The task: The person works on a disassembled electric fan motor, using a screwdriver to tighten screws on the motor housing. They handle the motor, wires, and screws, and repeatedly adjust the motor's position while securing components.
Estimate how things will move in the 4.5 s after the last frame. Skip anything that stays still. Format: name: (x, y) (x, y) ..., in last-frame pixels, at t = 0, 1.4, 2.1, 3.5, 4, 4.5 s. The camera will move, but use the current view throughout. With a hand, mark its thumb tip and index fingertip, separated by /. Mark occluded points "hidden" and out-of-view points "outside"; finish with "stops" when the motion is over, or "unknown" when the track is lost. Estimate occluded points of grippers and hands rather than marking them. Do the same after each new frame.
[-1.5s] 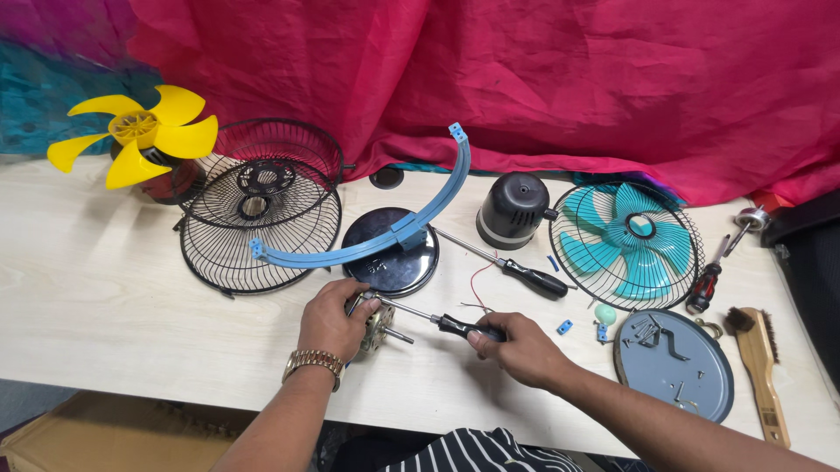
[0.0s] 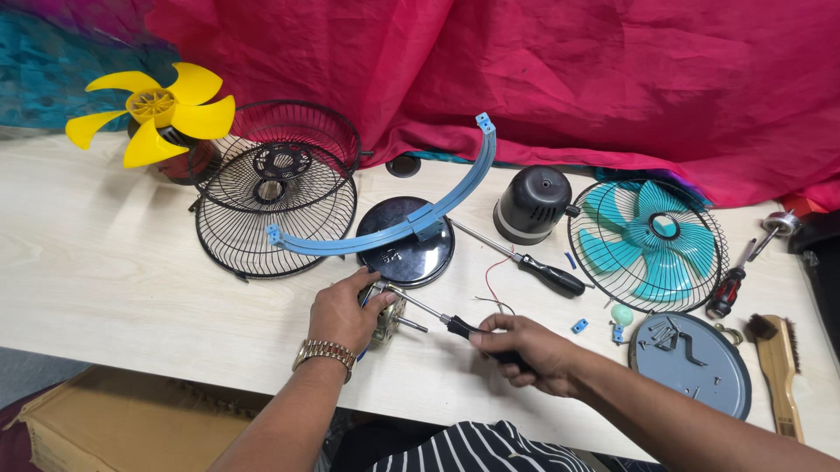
black-handled screwdriver: (457, 325) (449, 320) (448, 319) (444, 320) (431, 318) (416, 329)
left hand: (395, 299)/(377, 279) (384, 294)/(373, 281) (383, 297)/(371, 287) stops
right hand: (475, 332)/(484, 348) (453, 323)/(462, 345) (453, 320)/(463, 338) (440, 336)/(462, 340) (436, 328)/(454, 346) (430, 317)/(436, 353)

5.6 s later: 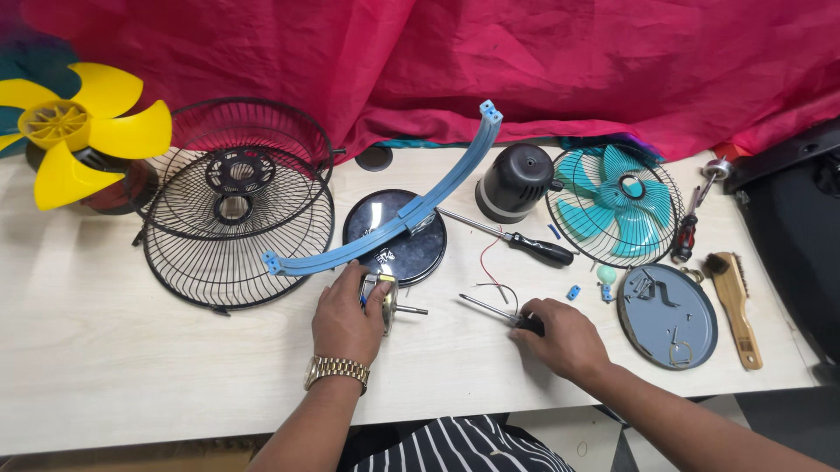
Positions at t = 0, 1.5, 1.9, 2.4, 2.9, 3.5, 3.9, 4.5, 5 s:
metal fan motor with wires: (383, 303) (422, 296) (421, 286) (426, 304) (430, 295) (433, 314) (441, 313) (452, 307) (449, 301)
left hand: (387, 284)/(365, 269) (423, 322)/(402, 288) (410, 293)/(396, 273) (434, 279)/(417, 250) (428, 268)/(421, 251) (442, 270)/(440, 268) (452, 267)/(443, 269) (456, 258)/(441, 259) (452, 256)/(435, 269)
right hand: (516, 335)/(527, 321) (444, 283)/(428, 292) (437, 272)/(427, 286) (454, 276)/(426, 288) (460, 266)/(435, 278) (465, 266)/(430, 287) (470, 257)/(433, 290) (469, 262)/(445, 284) (473, 252)/(448, 276)

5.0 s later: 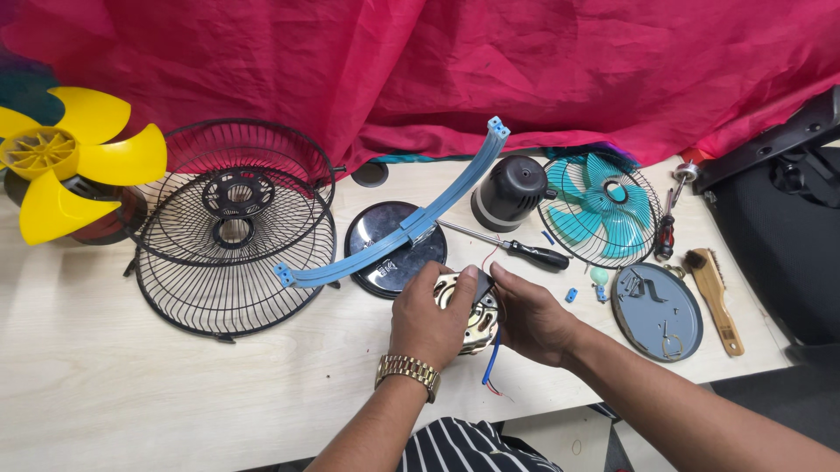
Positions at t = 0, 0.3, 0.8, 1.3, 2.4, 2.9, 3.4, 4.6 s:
metal fan motor with wires: (471, 315) (471, 312) (472, 313) (472, 310) (475, 312) (476, 312) (453, 318) (457, 317)
left hand: (474, 271)/(454, 284) (476, 270)/(455, 283) (487, 277)/(455, 290) (480, 272)/(452, 288) (486, 278)/(464, 286) (498, 285)/(468, 291) (475, 292)/(441, 295) (472, 284)/(442, 291)
right hand: (492, 266)/(466, 290) (492, 274)/(470, 290) (500, 264)/(468, 287) (495, 256)/(467, 289) (504, 270)/(478, 290) (505, 277)/(477, 292) (516, 281)/(490, 279) (626, 303)/(627, 299)

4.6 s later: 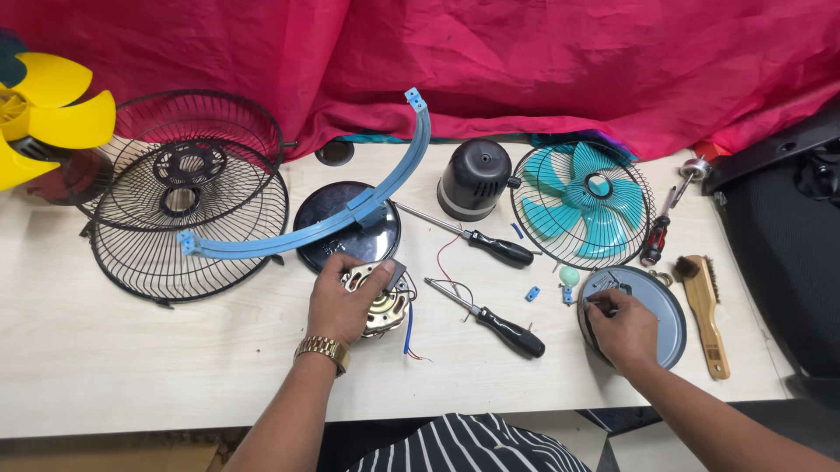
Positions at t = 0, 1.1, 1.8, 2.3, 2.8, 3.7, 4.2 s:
metal fan motor with wires: (378, 300) (381, 305) (376, 304) (376, 304) (376, 305) (357, 296) (351, 297)
black-handled screwdriver: (486, 317) (486, 317) hidden hidden hidden (470, 281) (433, 246)
small screw: hidden (521, 270) (400, 296) (401, 298) (403, 299) hidden hidden
left hand: (392, 268)/(370, 274) (396, 276)/(370, 283) (389, 276)/(363, 279) (391, 278)/(367, 281) (393, 281)/(367, 282) (367, 265)/(346, 272) (359, 265)/(337, 274)
right hand: (588, 306)/(592, 301) (525, 278)/(521, 269) (404, 303)/(405, 296) (404, 296)/(405, 301) (405, 297)/(412, 298) (485, 302)/(497, 281) (457, 251)/(476, 212)

